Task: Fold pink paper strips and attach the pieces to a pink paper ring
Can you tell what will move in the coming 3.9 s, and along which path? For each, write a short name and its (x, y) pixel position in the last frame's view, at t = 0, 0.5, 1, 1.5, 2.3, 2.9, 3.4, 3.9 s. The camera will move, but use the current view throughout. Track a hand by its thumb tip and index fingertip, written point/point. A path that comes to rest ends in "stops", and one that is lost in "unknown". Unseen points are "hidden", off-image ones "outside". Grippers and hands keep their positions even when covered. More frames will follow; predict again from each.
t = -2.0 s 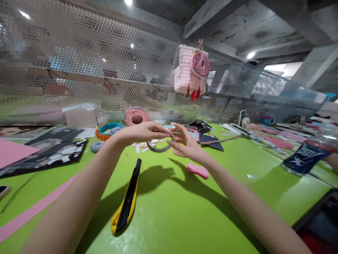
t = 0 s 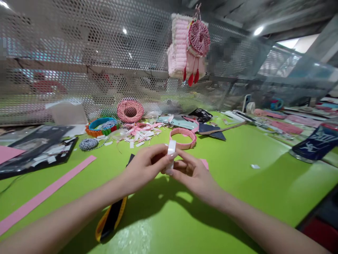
white tape roll: (171, 157) (170, 161) (175, 154) (175, 146) (173, 148) (171, 151) (176, 147) (172, 150)
left hand: (176, 156)/(171, 166) (150, 125)/(142, 143) (145, 131)/(147, 123) (172, 163)/(169, 160) (181, 167)/(175, 172) (178, 165)/(173, 173) (177, 165)/(170, 164) (170, 169)/(167, 168)
right hand: (165, 175)/(162, 150) (166, 170)/(163, 149) (182, 146)/(176, 143) (187, 142)/(178, 140) (188, 150)/(185, 150) (189, 152)/(185, 152) (194, 145)/(190, 146) (191, 147)/(188, 150)

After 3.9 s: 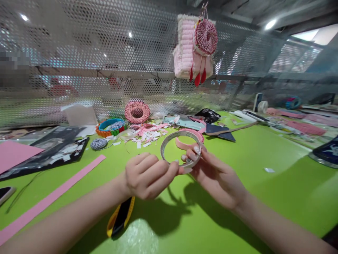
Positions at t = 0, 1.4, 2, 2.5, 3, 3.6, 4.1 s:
white tape roll: (181, 150) (189, 164) (187, 161) (176, 160) (178, 153) (175, 151) (185, 150)
left hand: (179, 169)/(176, 168) (194, 168)/(187, 186) (187, 167)/(180, 183) (148, 115)/(145, 133) (144, 135)/(144, 135) (183, 153)/(187, 156) (183, 170)/(186, 172)
right hand: (200, 147)/(197, 150) (191, 176)/(180, 163) (183, 176)/(178, 162) (191, 170)/(183, 150) (187, 163)/(179, 144) (177, 171)/(165, 166) (185, 159)/(180, 154)

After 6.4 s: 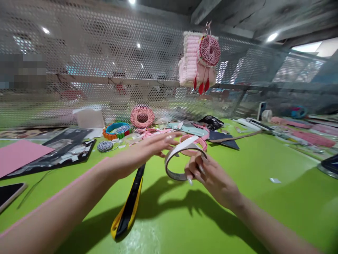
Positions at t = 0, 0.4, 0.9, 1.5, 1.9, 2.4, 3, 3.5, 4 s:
white tape roll: (185, 161) (187, 159) (197, 196) (200, 210) (189, 216) (181, 205) (177, 189) (171, 193) (165, 194)
left hand: (172, 140)/(180, 135) (179, 148)/(186, 136) (183, 157)/(196, 161) (196, 165)/(195, 181) (199, 162)/(206, 186) (192, 162)/(199, 179) (188, 165)/(192, 178) (187, 162)/(191, 177) (184, 162)/(187, 183)
right hand: (202, 160)/(198, 168) (203, 157)/(195, 161) (210, 159)/(206, 142) (202, 160)/(198, 165) (226, 124)/(226, 139) (193, 164)/(192, 170) (188, 141)/(186, 151) (191, 155)/(182, 158) (192, 160)/(183, 163)

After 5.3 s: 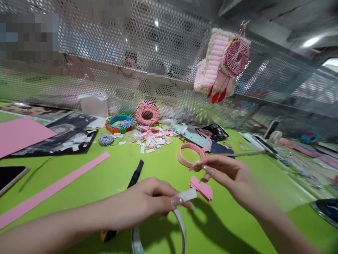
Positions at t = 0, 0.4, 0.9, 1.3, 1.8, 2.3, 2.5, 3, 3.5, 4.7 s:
white tape roll: (160, 231) (175, 243) (163, 242) (152, 240) (151, 183) (153, 193) (149, 185) (146, 172) (150, 168) (153, 175)
left hand: (185, 202)/(190, 210) (193, 227)/(190, 253) outside (180, 212)/(186, 218) (166, 181)/(172, 181) (169, 203)/(176, 186) (173, 178)/(169, 181) (168, 158)/(167, 157) (166, 156)/(167, 151) (172, 167)/(170, 162)
right hand: (201, 169)/(195, 167) (189, 178)/(186, 174) (155, 144)/(160, 153) (164, 144)/(159, 141) (183, 196)/(181, 181) (172, 178)/(183, 194) (174, 180)/(180, 186) (205, 168)/(195, 156) (196, 192)/(202, 186) (195, 185)/(204, 192)

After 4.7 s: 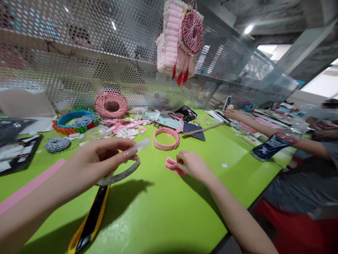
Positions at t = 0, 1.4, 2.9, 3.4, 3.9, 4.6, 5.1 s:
white tape roll: (117, 170) hidden hidden (116, 182) (127, 159) (145, 168) (118, 136)
short pink paper piece: (173, 165) (148, 184) (153, 187) (157, 229) (147, 219) (171, 239) (152, 181)
left hand: (136, 156)/(138, 151) (126, 167)/(141, 151) (137, 180)/(153, 152) (128, 215)/(169, 188) (114, 171)/(133, 129) (119, 151)/(114, 109) (100, 135)/(97, 142)
right hand: (172, 166)/(180, 169) (145, 167)/(131, 164) (138, 176)/(144, 182) (138, 184)/(148, 200) (134, 180)/(139, 195) (150, 207)/(153, 224) (138, 160)/(143, 172)

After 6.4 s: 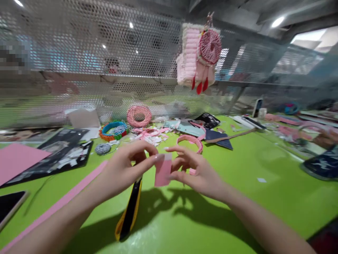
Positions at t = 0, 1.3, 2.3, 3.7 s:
short pink paper piece: (163, 170) (167, 167) (169, 177) (173, 175)
left hand: (162, 158)/(158, 164) (161, 160)/(162, 160) (163, 173)/(176, 162) (165, 176)/(174, 163)
right hand: (166, 178)/(162, 156) (166, 161)/(164, 168) (175, 174)/(173, 185) (179, 175)/(172, 177)

